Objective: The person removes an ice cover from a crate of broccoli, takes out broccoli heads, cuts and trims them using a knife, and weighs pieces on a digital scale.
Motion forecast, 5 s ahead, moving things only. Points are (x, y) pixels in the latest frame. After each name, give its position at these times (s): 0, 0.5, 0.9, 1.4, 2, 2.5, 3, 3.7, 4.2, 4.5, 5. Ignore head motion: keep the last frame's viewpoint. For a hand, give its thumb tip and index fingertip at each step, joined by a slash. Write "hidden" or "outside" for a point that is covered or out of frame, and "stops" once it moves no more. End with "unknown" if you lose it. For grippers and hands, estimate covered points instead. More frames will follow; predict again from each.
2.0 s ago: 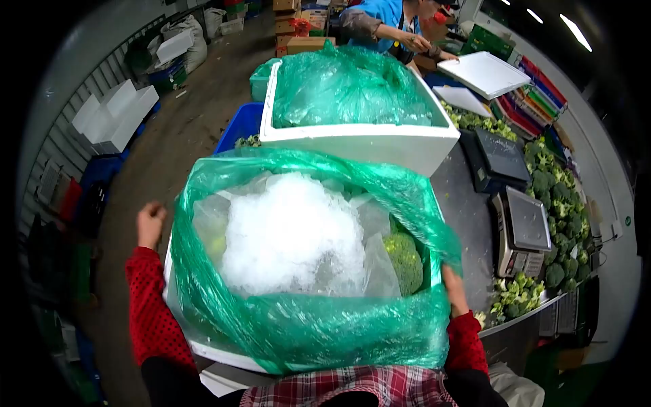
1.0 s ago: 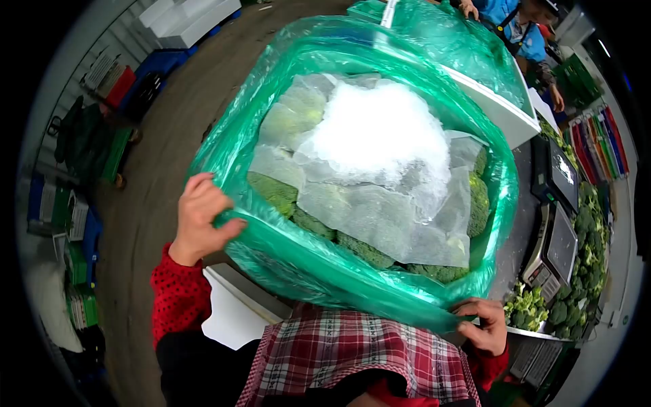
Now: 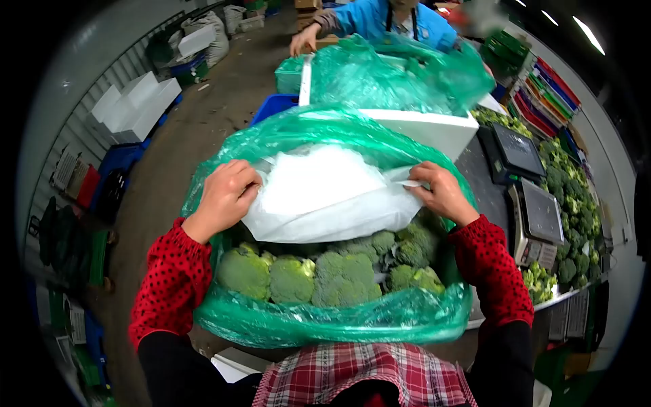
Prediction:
white sheet with crushed ice: (328, 195) (321, 212) (328, 213) (336, 210) (322, 217) (314, 209) (321, 196) (317, 240) (248, 274) (164, 299) (151, 289)
left hand: (254, 189)/(254, 187) (272, 163)/(271, 153) (273, 149)/(274, 146) (237, 191)/(250, 178) (244, 235)/(251, 206) (245, 227)/(245, 216) (251, 220)/(245, 212) (261, 283)/(258, 272) (140, 348)/(132, 341) (95, 327)/(90, 321) (104, 300)/(102, 293)
right hand: (413, 188)/(413, 181) (390, 185)/(399, 181) (400, 185)/(406, 182) (414, 214)/(421, 204) (414, 212)/(416, 206) (407, 212)/(410, 210) (420, 205)/(426, 209) (476, 227)/(481, 228) (280, 359)/(287, 348) (133, 347)/(142, 333) (136, 300)/(142, 293)

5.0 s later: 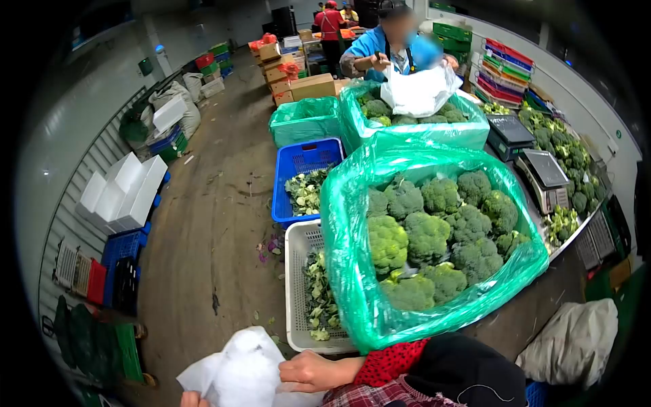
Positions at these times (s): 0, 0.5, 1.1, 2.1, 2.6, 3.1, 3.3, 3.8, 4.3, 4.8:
white sheet with crushed ice: (244, 374) (234, 361) (201, 314) (262, 231) (279, 190) (304, 105) (302, 111) stops
left hand: outside/(206, 402) (178, 375)/(179, 371) (154, 303)/(151, 301) (211, 177)/(210, 176) (238, 138)/(237, 137) (261, 94)/(263, 90) (250, 143)/(250, 142) (252, 163)/(254, 162) (237, 240)/(246, 239) (271, 338)/(280, 341)
right hand: (285, 389)/(290, 377) (220, 376)/(227, 372) (180, 297)/(188, 294) (228, 188)/(230, 189) (260, 132)/(262, 132) (282, 78)/(286, 73) (268, 135)/(274, 133) (233, 198)/(236, 204) (205, 274)/(206, 279) (215, 362)/(213, 365)

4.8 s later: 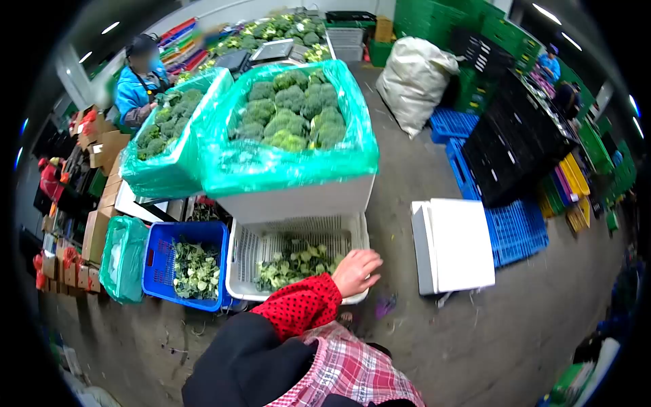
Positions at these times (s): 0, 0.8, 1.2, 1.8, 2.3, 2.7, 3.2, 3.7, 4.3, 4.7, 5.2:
curved knife with wooden handle: hidden hidden hidden (323, 90) (323, 90) (321, 90) (308, 53) (309, 36) (315, 32) (316, 33) (309, 34)
left hand: (375, 278)/(378, 264) (366, 139)/(358, 131) (368, 128)/(357, 118) (348, 75)/(337, 69) (345, 75)/(333, 75) (345, 75)/(333, 78) (348, 95)/(353, 97) (304, 46)/(293, 45) (275, 57)/(262, 60) (282, 46)/(274, 46) (265, 66)/(255, 71)
right hand: (402, 377)/(406, 381) (442, 206)/(444, 209) (439, 163)/(441, 167) (384, 99)/(384, 100) (332, 82)/(327, 80) (335, 87)/(331, 88) (320, 50)/(320, 53) (313, 39)/(317, 40) (321, 36)/(323, 37) (321, 37)/(323, 38) (315, 37)/(317, 38)

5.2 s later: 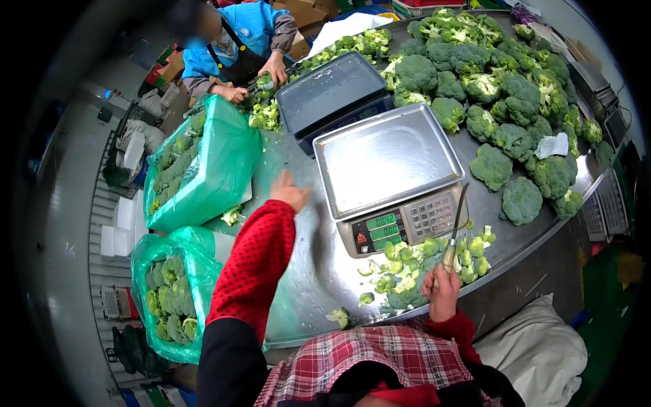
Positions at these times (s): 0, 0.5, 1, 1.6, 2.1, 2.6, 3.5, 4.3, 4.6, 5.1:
curved knife with wooden handle: (452, 242) (465, 253) (391, 261) (283, 317) (271, 328) (290, 313) (285, 280) (298, 284) (302, 279) (292, 277)
large broccoli head: (180, 297) (180, 297) (180, 297) (180, 297) (183, 292) (183, 298) (262, 296) (265, 279) (269, 282) (264, 298)
broccoli stem piece: hidden hidden hidden hidden hidden hidden (256, 284) (259, 267) (298, 259) (297, 210)
left hand: (308, 188)/(296, 177) (385, 208)/(384, 185) (293, 275)/(288, 271) (191, 319)/(176, 310) (190, 292)/(170, 288) (173, 296)/(165, 295) (273, 308)/(248, 294) (279, 293)/(247, 277) (280, 296)/(250, 278) (250, 300)/(249, 290)
right hand: (441, 266)/(436, 276) (453, 275)/(448, 283) (390, 288)/(390, 288) (291, 331)/(292, 326) (278, 339)/(280, 335) (297, 325)/(301, 323) (280, 293)/(278, 277) (308, 294)/(307, 284) (307, 287)/(310, 279) (295, 283)/(295, 275)

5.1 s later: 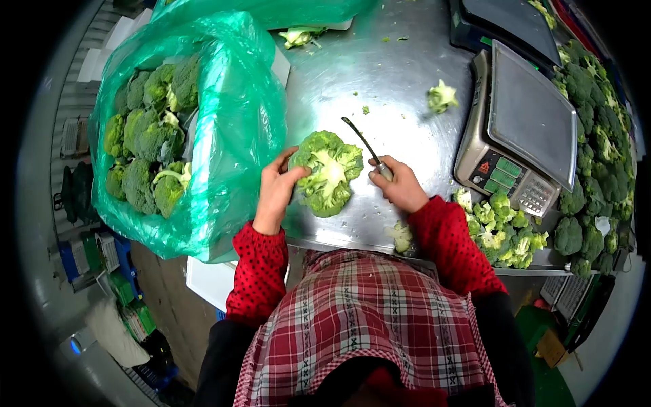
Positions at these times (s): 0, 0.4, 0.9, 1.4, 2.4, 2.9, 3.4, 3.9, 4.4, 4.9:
curved knife with wooden handle: (376, 160) (386, 169) (401, 217) (393, 219) (432, 239) (409, 210) (421, 205) (444, 198) (389, 203) (401, 220)
large broccoli head: (325, 173) (341, 173) (362, 180) (367, 180) (364, 181) (368, 179) (367, 184) (345, 180) (355, 184) (366, 195)
small broccoli floret: hidden hidden hidden hidden hidden (389, 176) (444, 168) (443, 194) (442, 218) (442, 218)
left hand: (305, 170)/(300, 152) (324, 185)/(315, 150) (348, 178)/(340, 155) (350, 184)/(332, 157) (357, 195)/(337, 161) (353, 194)/(341, 163) (351, 199)/(340, 166) (334, 176)/(324, 161) (339, 200)/(321, 179) (357, 220)/(344, 176)
right hand: (378, 170)/(379, 159) (368, 179)/(372, 164) (400, 228)/(405, 226) (389, 230)/(397, 229) (431, 238)/(435, 228) (414, 222)/(420, 221) (415, 215)/(413, 220) (432, 203)/(440, 198) (387, 215)/(389, 194) (408, 239)/(409, 224)

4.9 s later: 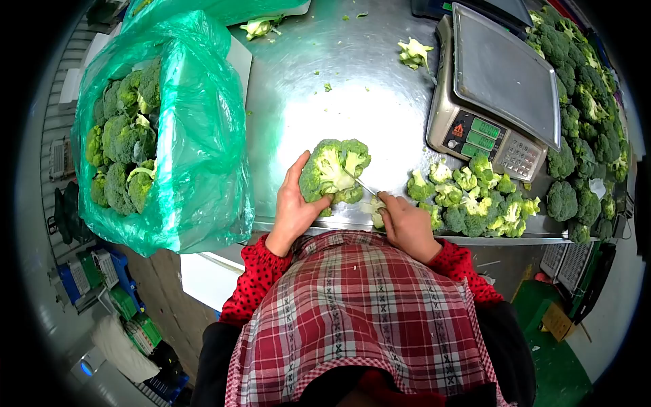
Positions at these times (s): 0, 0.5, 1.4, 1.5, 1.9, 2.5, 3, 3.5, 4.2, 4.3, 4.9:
curved knife with wooden handle: (372, 192) (382, 193) (514, 107) (529, 130) (453, 170) (493, 182) (530, 174) (547, 180) (567, 187) (579, 226) (579, 253)
large broccoli head: (335, 171) (328, 178) (515, 81) (513, 81) (513, 81) (513, 81) (513, 81) (518, 81) (569, 150) (575, 189) (554, 230)
broccoli stem piece: (414, 53) (414, 53) (414, 53) (418, 55) (423, 64) (410, 116) (416, 146) (317, 120) (317, 120) (317, 120) (322, 113)
small broccoli floret: (355, 159) (378, 143) (380, 136) (380, 136) (380, 136) (401, 168) (414, 190) (401, 199) stops
left hand: (327, 197)/(308, 152) (320, 196)/(303, 160) (414, 75)/(411, 43) (414, 74)/(421, 46) (415, 78)/(420, 58) (397, 129)/(396, 112) (396, 145)/(391, 139) (307, 152)/(292, 130) (329, 176)/(319, 152) (327, 175)/(316, 152) (359, 156)/(351, 131)
right hand: (382, 212)/(381, 196) (383, 208)/(384, 208) (514, 123)/(534, 96) (513, 139)/(536, 119) (441, 183)/(453, 168) (472, 189)/(477, 181) (508, 171)/(513, 165) (519, 108)/(558, 97) (575, 180)/(564, 175) (577, 216)/(571, 212) (564, 245)/(568, 248)

